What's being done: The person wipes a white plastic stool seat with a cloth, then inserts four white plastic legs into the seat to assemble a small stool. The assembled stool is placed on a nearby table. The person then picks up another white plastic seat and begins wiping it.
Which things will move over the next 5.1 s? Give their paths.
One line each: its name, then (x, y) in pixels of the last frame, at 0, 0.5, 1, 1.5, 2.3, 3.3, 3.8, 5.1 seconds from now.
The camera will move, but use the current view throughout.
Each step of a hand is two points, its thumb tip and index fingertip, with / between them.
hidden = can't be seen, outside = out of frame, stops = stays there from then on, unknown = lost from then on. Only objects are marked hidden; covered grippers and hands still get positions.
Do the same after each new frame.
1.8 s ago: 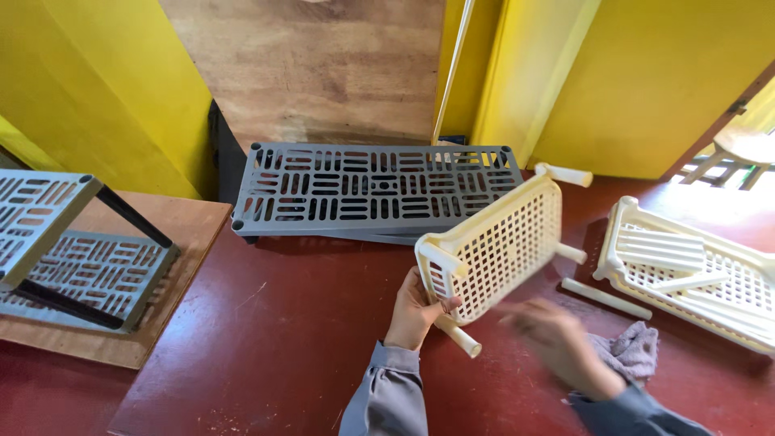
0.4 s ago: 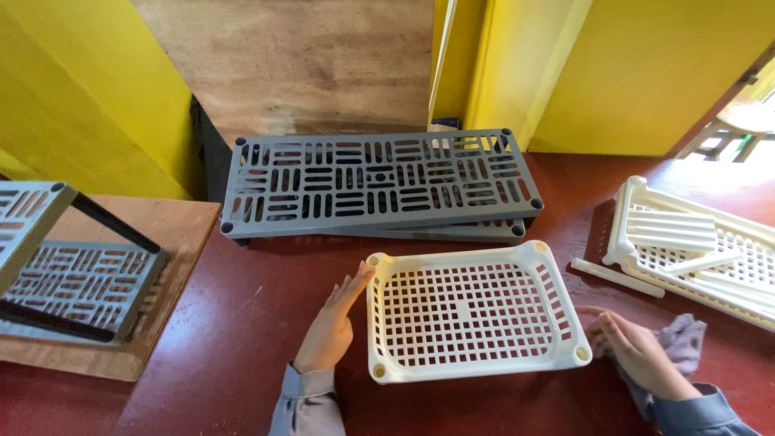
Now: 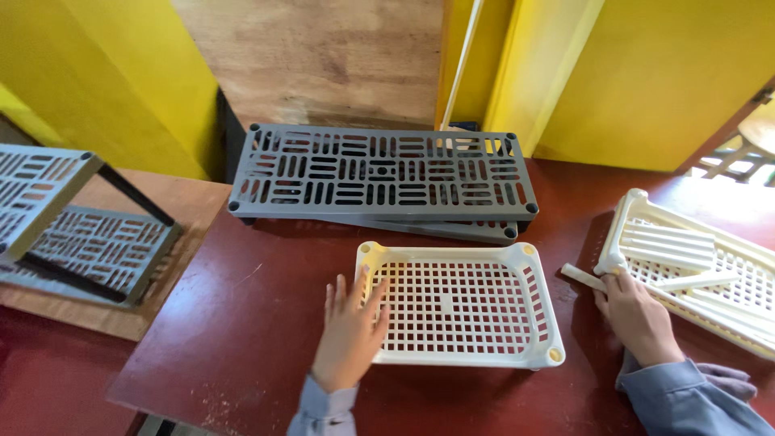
white plastic tube leg: (596, 282) (580, 234) (564, 224) (555, 223) (551, 223) (551, 224) (585, 223) (585, 223)
white plastic tube leg: (665, 259) (665, 259) (665, 259) (665, 259) (665, 259) (665, 259) (657, 259) (670, 306)
left hand: (387, 309)/(384, 275) (505, 280)/(496, 245) (499, 278)/(493, 241) (502, 278)/(493, 241) (500, 279)/(491, 242) (503, 280)/(493, 242) (525, 279)/(515, 240) (606, 316)/(647, 277)
right hand: (593, 290)/(606, 278) (565, 236)/(576, 226) (547, 226)/(560, 222) (534, 223)/(544, 226) (533, 238)/(547, 224) (536, 242)/(539, 224) (646, 269)/(641, 253) (642, 309)/(634, 274)

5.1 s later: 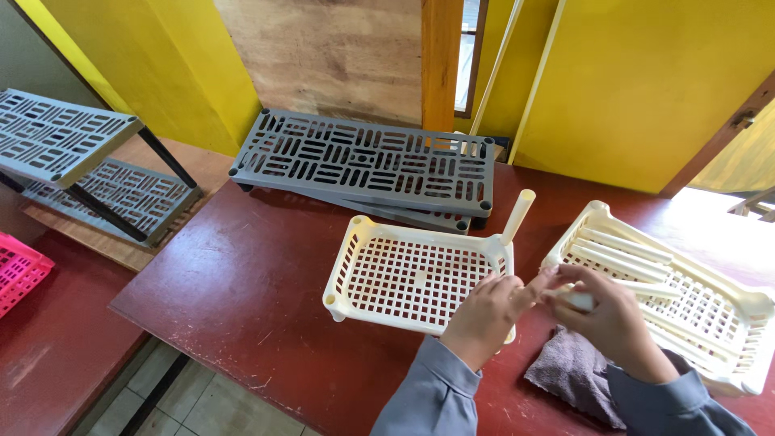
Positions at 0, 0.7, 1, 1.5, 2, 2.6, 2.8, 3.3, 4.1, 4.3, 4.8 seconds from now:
white plastic tube leg: (569, 298) (502, 303) (514, 308) (515, 311) (523, 316) (523, 304) (511, 305) (523, 311) (521, 311) (520, 312) (511, 314)
left hand: (518, 304)/(552, 267) (506, 320)/(506, 302) (506, 330)/(519, 299) (507, 331)/(517, 321) (509, 334)/(513, 309) (548, 298)/(530, 319) (536, 317)/(516, 333) (535, 298)/(530, 313) (541, 316)/(526, 332) (535, 299)/(528, 324) (534, 333)/(513, 340)
right hand: (555, 303)/(557, 271) (511, 320)/(498, 297) (509, 316)/(497, 297) (514, 319)/(501, 298) (514, 317)/(499, 298) (512, 318)/(500, 300) (511, 321)/(499, 302) (517, 304)/(505, 302) (521, 314)/(507, 301) (516, 309)/(508, 303) (512, 321)/(503, 298)

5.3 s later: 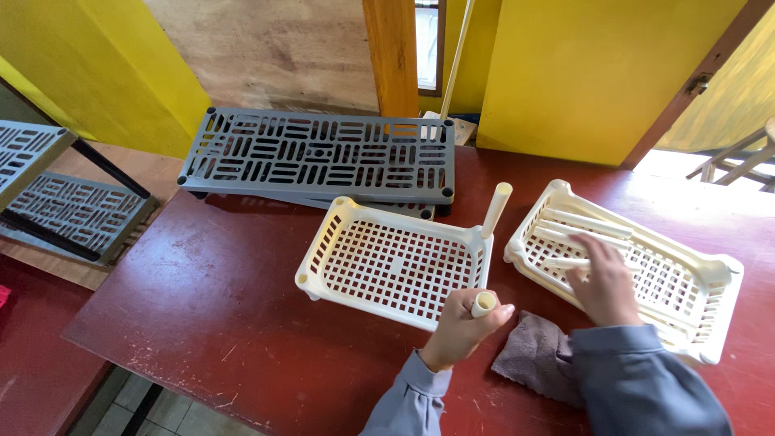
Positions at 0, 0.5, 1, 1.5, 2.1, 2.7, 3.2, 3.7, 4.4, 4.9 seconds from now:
white perforated plastic tray seat: (396, 265) (395, 281) stops
white plastic tube leg: (482, 305) (501, 314) (506, 314) (506, 340) stops
white plastic tube leg: (581, 264) (590, 262) (573, 243) (447, 263) (321, 255) (286, 204) (298, 195) (310, 196) (316, 190) (313, 189)
white plastic tube leg: (575, 240) (576, 251) (582, 257) (496, 264) (304, 278) (358, 254) (357, 248) stops
left hand: (507, 311)/(487, 331) (524, 311)/(508, 336) (533, 311)/(521, 313) (432, 275)/(398, 244) (356, 274)/(354, 248) (314, 216)/(318, 205) (321, 216)/(320, 206) (321, 219)/(331, 212) (352, 196)/(342, 206) (346, 198)/(339, 205)
right hand: (563, 267)/(570, 235) (588, 282)/(595, 253) (576, 261)/(589, 237) (498, 278)/(493, 243) (377, 262)/(341, 233) (369, 266)/(387, 225) stops

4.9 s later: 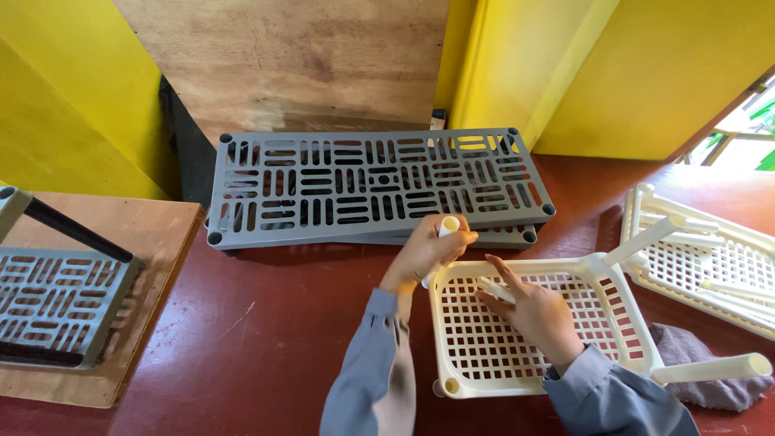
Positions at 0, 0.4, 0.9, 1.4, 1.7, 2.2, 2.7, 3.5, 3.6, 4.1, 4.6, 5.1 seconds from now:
white plastic tube leg: (446, 231) (448, 234) (449, 235) (448, 249) stops
white plastic tube leg: (498, 291) (501, 289) (501, 291) (507, 272) (517, 299) (510, 350) (497, 355) (485, 367) (485, 364) (477, 371) (473, 367) outside
left hand: (476, 235)/(465, 244) (470, 225)/(459, 243) (474, 238)/(461, 249) (461, 281)/(431, 233) (437, 286)/(418, 252) (452, 325)/(418, 271) (448, 324)/(427, 281) (447, 326)/(439, 288) (447, 325)/(439, 289) (446, 323)/(439, 289) (444, 322)/(437, 290) (437, 319)/(435, 297)
right hand: (481, 300)/(494, 250) (486, 297)/(495, 249) (487, 297)/(495, 252) (506, 293)/(489, 268) (514, 319)/(491, 296) (479, 355)/(476, 369) (463, 360)/(467, 377) (453, 358)/(455, 379) (453, 357)/(456, 375) (470, 382)/(469, 365) (463, 379)/(470, 366) (527, 389)/(521, 359)

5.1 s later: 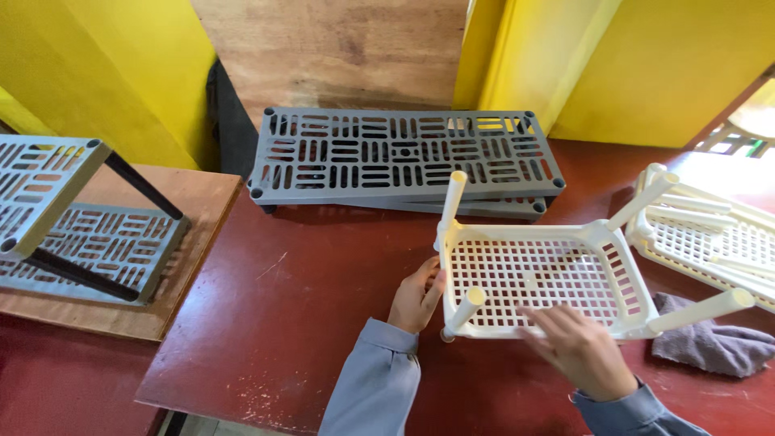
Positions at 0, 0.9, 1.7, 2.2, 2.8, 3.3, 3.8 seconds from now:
white perforated plastic tray seat: (536, 282) (550, 282) (463, 308) (276, 346) outside outside outside
left hand: (444, 275)/(443, 259) (466, 305)/(436, 295) (380, 366)/(367, 360) (193, 425)/(202, 410) outside outside outside
right hand: (523, 337)/(518, 309) (670, 350)/(735, 316) (554, 325)/(548, 304) (396, 341)/(386, 318) (176, 392)/(167, 374) (132, 382)/(126, 372) (137, 389)/(132, 382)

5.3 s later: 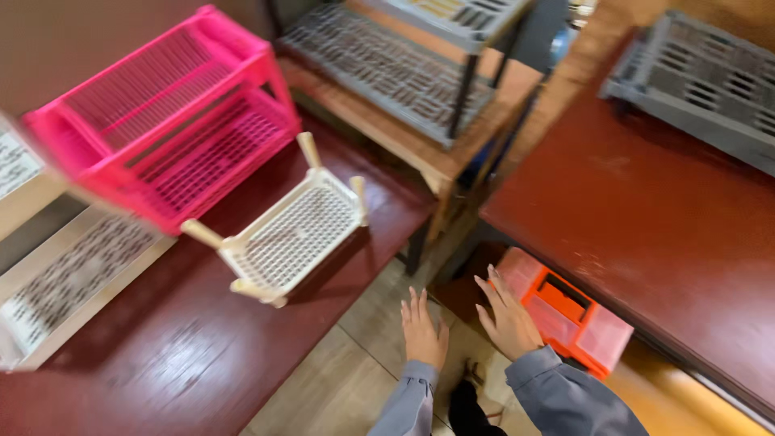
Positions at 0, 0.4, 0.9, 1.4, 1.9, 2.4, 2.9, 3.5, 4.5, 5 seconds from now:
white perforated tray with spare tubes: outside outside outside outside outside outside hidden outside (774, 70) (748, 44)
left hand: (442, 321)/(422, 290) (613, 322)/(606, 280) outside outside outside outside outside (651, 259)/(645, 226) (571, 204)/(561, 170) (569, 203)/(564, 171)
right hand: (479, 307)/(479, 276) (659, 345)/(700, 309) outside outside outside outside outside (737, 294)/(740, 275) (634, 238)/(631, 221) (631, 240)/(632, 225)

